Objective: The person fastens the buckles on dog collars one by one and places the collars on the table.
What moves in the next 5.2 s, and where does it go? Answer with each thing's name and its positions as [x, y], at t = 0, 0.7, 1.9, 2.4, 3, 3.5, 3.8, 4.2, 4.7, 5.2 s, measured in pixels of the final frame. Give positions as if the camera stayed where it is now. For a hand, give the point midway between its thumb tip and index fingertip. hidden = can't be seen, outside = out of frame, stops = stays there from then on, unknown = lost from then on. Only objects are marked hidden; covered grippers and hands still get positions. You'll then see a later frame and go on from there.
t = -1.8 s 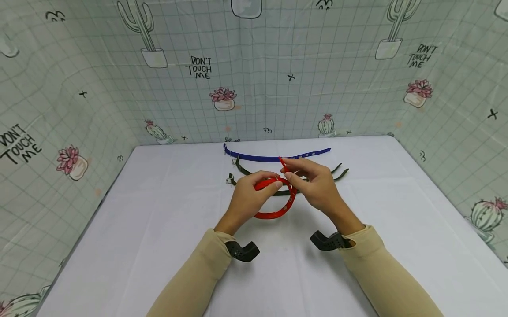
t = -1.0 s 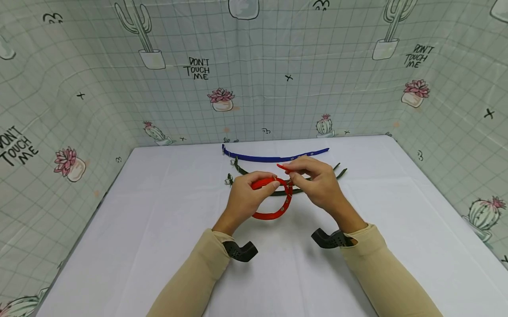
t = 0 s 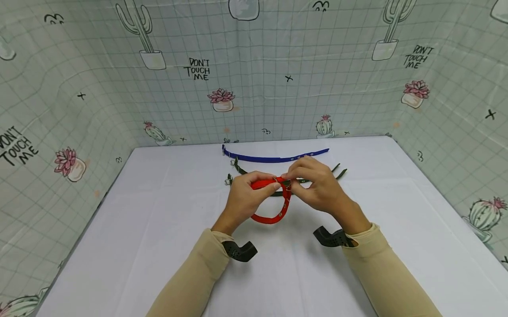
red dog collar: [268, 221] [264, 221] [260, 217] [257, 213] [248, 211] [251, 214] [250, 218] [253, 221] [240, 228] [220, 232]
left hand: [280, 182] [277, 180] [271, 174] [259, 169] [254, 170] [255, 176] [255, 180] [252, 182] [239, 187] [225, 193]
right hand: [290, 181] [285, 180] [275, 173] [274, 181] [274, 180] [275, 179] [275, 179] [272, 181] [259, 187] [245, 193]

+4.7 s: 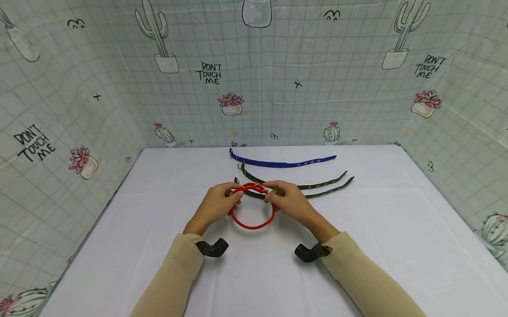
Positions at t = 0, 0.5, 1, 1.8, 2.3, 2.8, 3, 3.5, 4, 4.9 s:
red dog collar: [252, 228] [230, 232] [226, 226] [219, 222] [212, 222] stops
dark green dog collar: [308, 196] [308, 196] [308, 196] [308, 196] [308, 196] [308, 196] [308, 196] [308, 196] [308, 196] [289, 203]
left hand: [246, 190] [232, 195] [220, 196] [211, 195] [205, 190] [233, 185] [245, 184] [255, 184] [257, 188] [259, 195]
right hand: [266, 191] [252, 197] [242, 198] [236, 197] [244, 196] [276, 186] [291, 184] [318, 178] [331, 182] [334, 187]

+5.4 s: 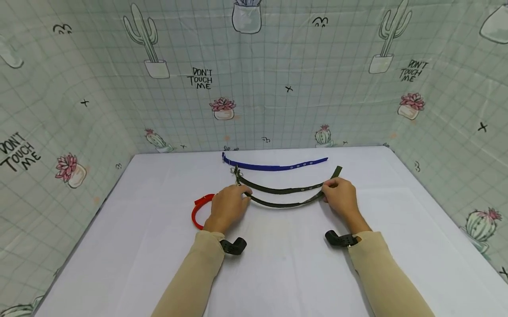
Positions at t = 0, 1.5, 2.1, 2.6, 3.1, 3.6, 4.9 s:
dark green dog collar: [283, 206] [278, 208] [276, 202] [278, 208] [281, 215] [281, 226] [284, 228]
left hand: [253, 195] [238, 167] [230, 162] [229, 165] [246, 168] [249, 169] [265, 174]
right hand: [325, 186] [321, 173] [321, 174] [320, 174] [316, 171] [306, 169] [285, 183]

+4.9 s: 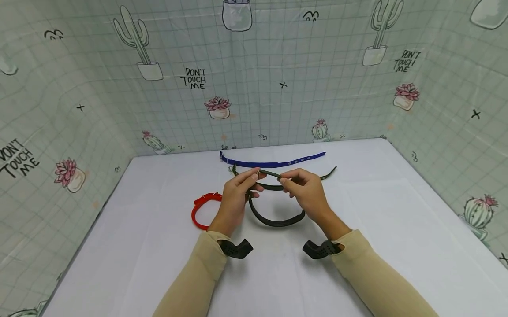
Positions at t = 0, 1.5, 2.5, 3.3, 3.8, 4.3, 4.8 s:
left hand: [261, 171] [266, 177] [263, 172] [262, 170] [275, 180] stops
right hand: [282, 179] [275, 181] [277, 184] [281, 183] [284, 178] [286, 170] [290, 162]

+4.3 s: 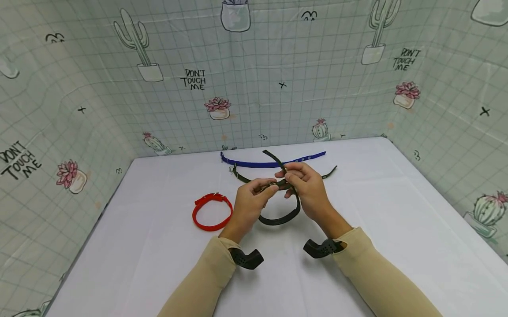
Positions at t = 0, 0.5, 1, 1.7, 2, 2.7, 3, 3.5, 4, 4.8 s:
left hand: [279, 184] [276, 182] [273, 179] [271, 177] [271, 178] [271, 179] [270, 179] [271, 180] [266, 174] [261, 167]
right hand: [286, 170] [290, 162] [285, 167] [286, 174] [287, 178] [283, 181] [280, 180] [273, 180] [277, 180] [279, 179]

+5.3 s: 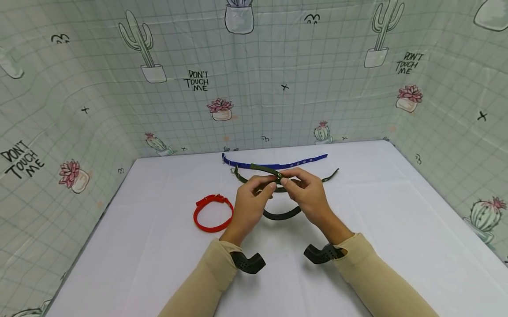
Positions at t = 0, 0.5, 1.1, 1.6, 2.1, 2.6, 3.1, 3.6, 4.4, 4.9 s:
dark green dog collar: [277, 217] [279, 221] [278, 223] [278, 225] [277, 226] [277, 232] [278, 227] [278, 226] [274, 224] [274, 221]
right hand: [282, 177] [282, 178] [283, 178] [283, 179] [284, 181] [288, 190] [285, 183] stops

